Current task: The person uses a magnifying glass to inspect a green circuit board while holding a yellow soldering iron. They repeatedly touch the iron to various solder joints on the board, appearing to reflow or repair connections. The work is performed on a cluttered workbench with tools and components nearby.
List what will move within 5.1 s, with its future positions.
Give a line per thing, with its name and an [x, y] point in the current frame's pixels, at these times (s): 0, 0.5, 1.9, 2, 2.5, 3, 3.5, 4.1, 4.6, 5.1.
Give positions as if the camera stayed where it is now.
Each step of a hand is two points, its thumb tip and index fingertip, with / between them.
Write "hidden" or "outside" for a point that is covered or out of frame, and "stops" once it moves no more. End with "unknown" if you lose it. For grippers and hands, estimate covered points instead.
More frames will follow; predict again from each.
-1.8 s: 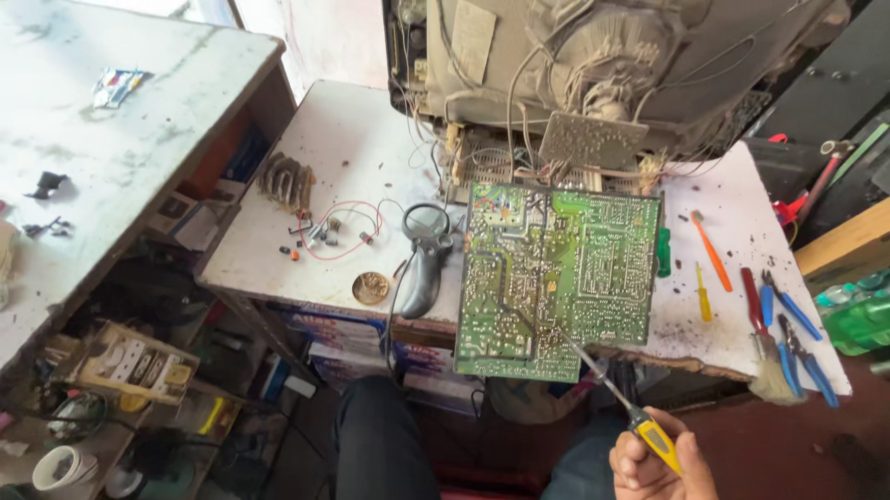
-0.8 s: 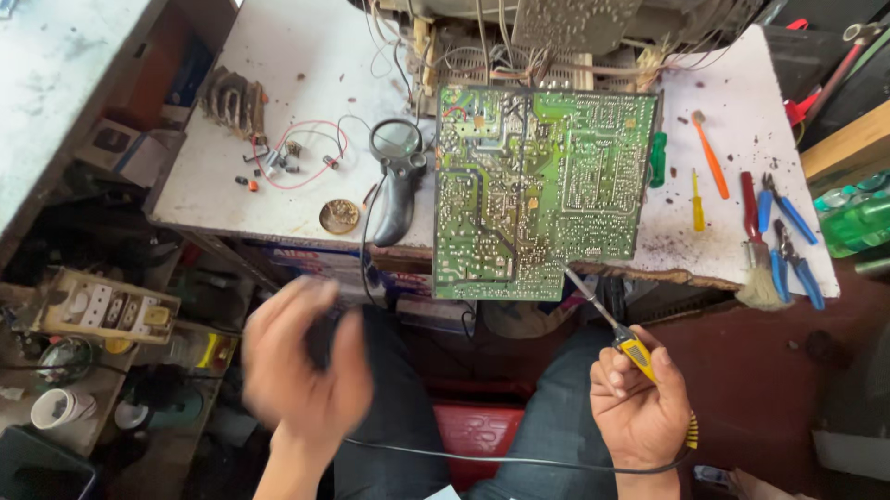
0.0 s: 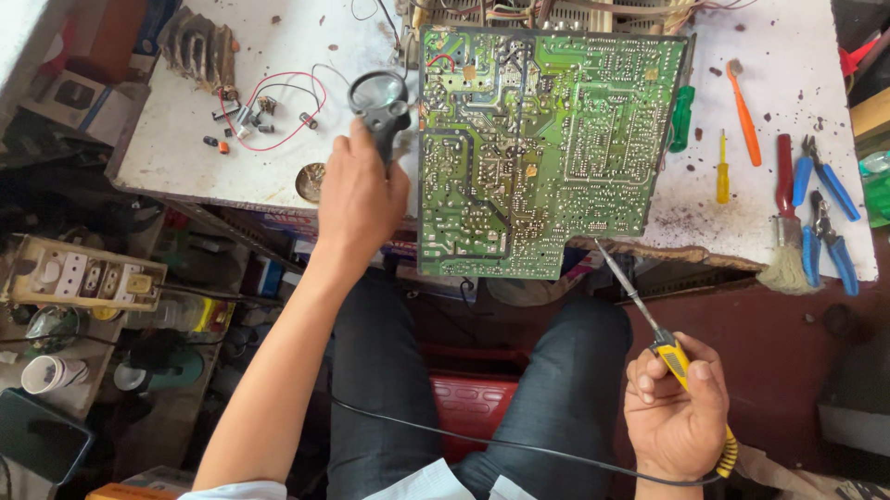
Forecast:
yellow soldering iron: [666, 344] [675, 349] [592, 350] [591, 348] [599, 342] [607, 344] [598, 341] [594, 342] [566, 347] [578, 348]
black magnifying glass: [382, 126] [446, 307] [532, 298] [531, 298] [531, 294] [527, 294] [525, 292] [522, 292] stops
left hand: [392, 168]/[356, 122] [472, 362]/[449, 316] [538, 339]/[524, 304] [539, 340]/[524, 304] [536, 339]/[524, 304] [535, 338]/[523, 301] [534, 338]/[521, 303] stops
right hand: [706, 373]/[679, 348] [715, 375]/[684, 352] [594, 365]/[605, 344] [595, 363]/[606, 342] [605, 358]/[613, 338] [613, 361]/[622, 341] [606, 356]/[614, 338] [599, 357]/[608, 338] [566, 358]/[571, 341] [580, 365]/[591, 343]

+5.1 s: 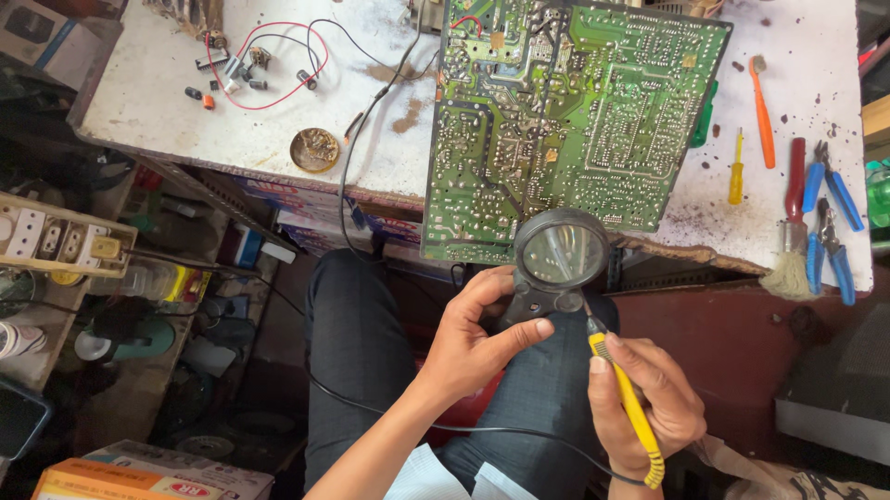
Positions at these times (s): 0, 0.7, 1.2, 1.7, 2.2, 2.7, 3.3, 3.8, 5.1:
right hand: [599, 358]/[614, 337] [574, 353]/[585, 334] [589, 356]/[599, 337] [582, 353]/[591, 335] [588, 357]/[598, 338] [587, 356]/[597, 338] [603, 358]/[612, 338] [608, 358]/[618, 338] [588, 358]/[598, 340]

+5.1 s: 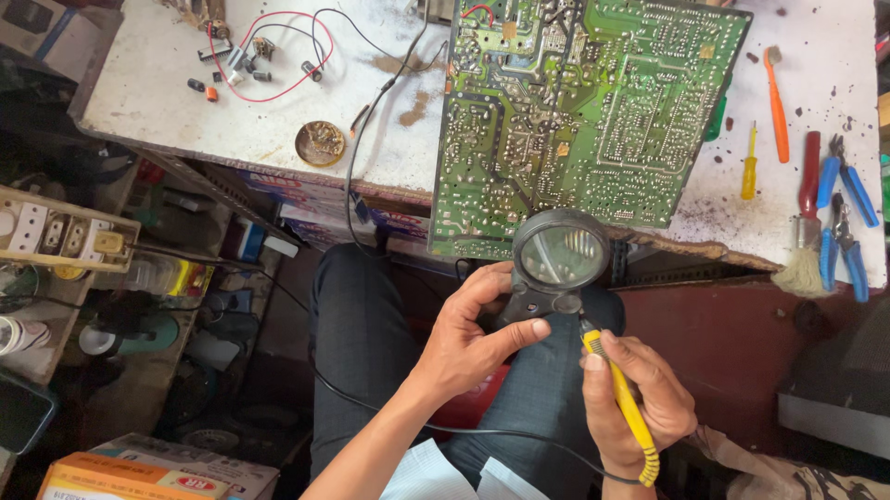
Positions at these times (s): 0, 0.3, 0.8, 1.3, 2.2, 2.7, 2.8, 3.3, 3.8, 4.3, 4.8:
yellow soldering iron: [591, 339] [581, 344] [579, 344] [582, 344] [599, 346] [603, 346] [601, 347] [591, 347] [590, 348] [583, 349] [574, 351]
right hand: [595, 356]/[606, 337] [578, 355]/[589, 338] [578, 355]/[588, 339] [581, 355]/[592, 338] [604, 362]/[613, 343] [610, 362]/[619, 345] [609, 362]/[617, 345] [600, 363]/[605, 348] [596, 364]/[604, 348] [583, 360]/[597, 344] [567, 359]/[580, 345]

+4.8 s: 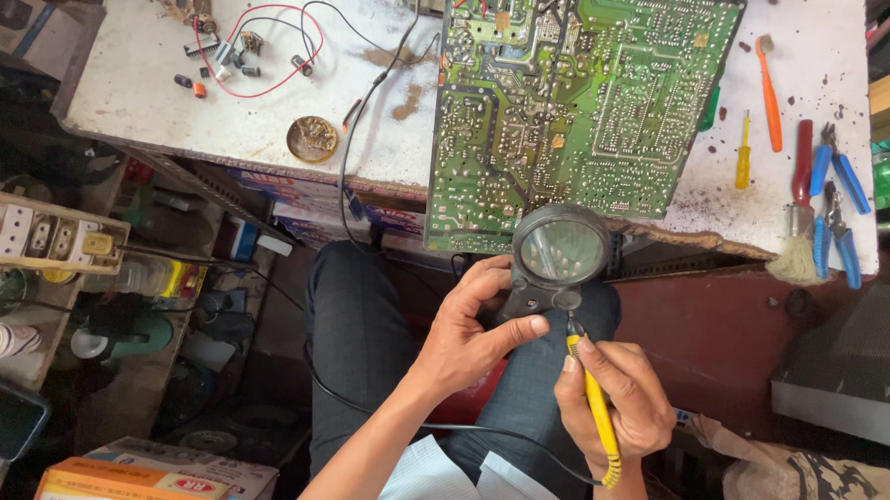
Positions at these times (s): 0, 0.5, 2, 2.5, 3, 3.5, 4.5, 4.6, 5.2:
yellow soldering iron: [576, 343] [582, 343] [598, 344] [580, 345] [579, 344] [588, 343] stops
right hand: [569, 352]/[583, 337] [580, 355]/[593, 338] [599, 357]/[611, 341] [577, 354]/[593, 340] [575, 351]/[589, 336] [589, 357]/[603, 339] stops

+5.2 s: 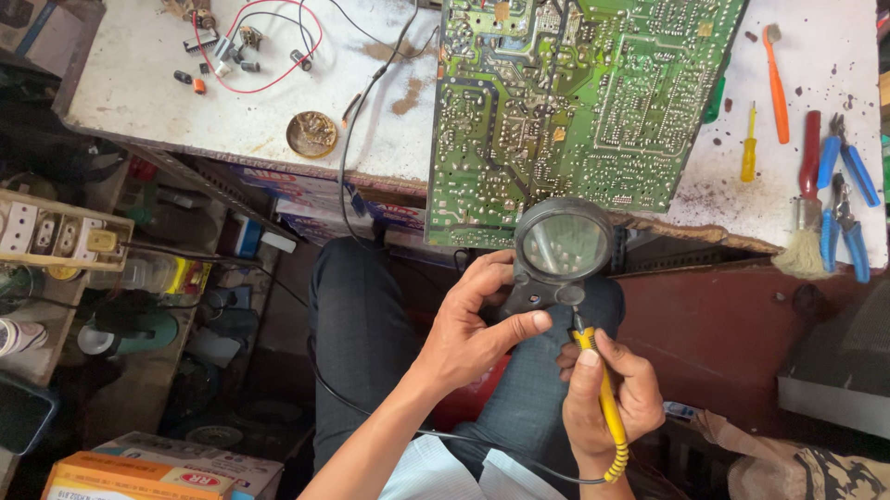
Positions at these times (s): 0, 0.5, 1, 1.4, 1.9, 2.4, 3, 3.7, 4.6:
yellow soldering iron: [585, 337] [648, 349] [552, 270] [450, 185] [421, 175] [641, 285] [596, 346] [580, 344] [573, 349]
black magnifying glass: [551, 274] [550, 269] [540, 322] [396, 325] [385, 326] [440, 305] [533, 274] [533, 284] [532, 285]
left hand: [546, 323]/[535, 279] [543, 319]/[534, 276] [522, 365]/[520, 338] [406, 360]/[403, 345] [391, 369]/[389, 344] [443, 352]/[431, 318] [532, 318]/[518, 281] [528, 331]/[512, 294] [526, 332]/[514, 290]
right hand: [590, 350]/[597, 336] [671, 366]/[664, 366] [719, 315]/[712, 312] [463, 196]/[466, 176] [438, 183]/[442, 169] [693, 303]/[653, 292] [601, 364]/[614, 345] [585, 359]/[595, 340] [576, 364]/[587, 345]

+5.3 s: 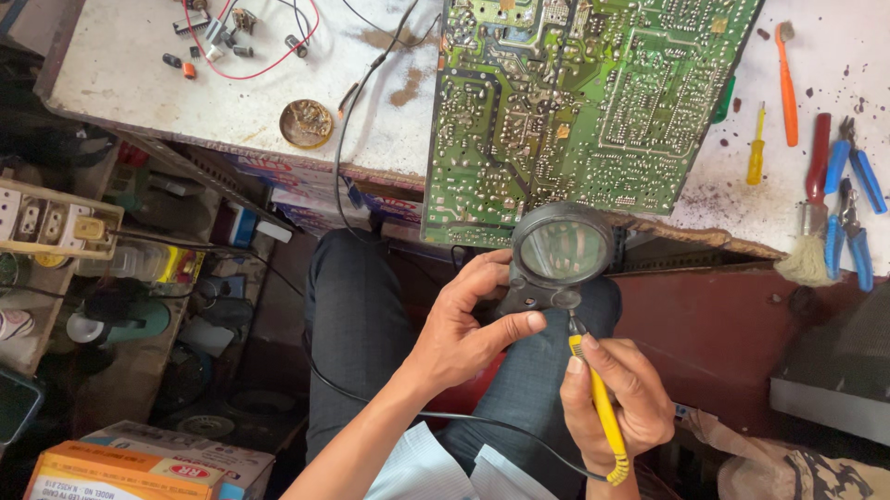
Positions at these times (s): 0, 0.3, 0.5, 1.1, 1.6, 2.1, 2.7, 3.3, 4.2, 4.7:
yellow soldering iron: [578, 343] [575, 343] [581, 344] [577, 343] [576, 343] [577, 343] [590, 340] [600, 335] [591, 336] [587, 334]
right hand: [577, 354]/[588, 336] [569, 353]/[579, 337] [576, 355]/[588, 338] [577, 354]/[586, 337] [575, 353]/[585, 336] [577, 356]/[586, 338] [597, 356]/[607, 336] [610, 352]/[616, 331] [596, 350]/[605, 332] [592, 349]/[601, 330]

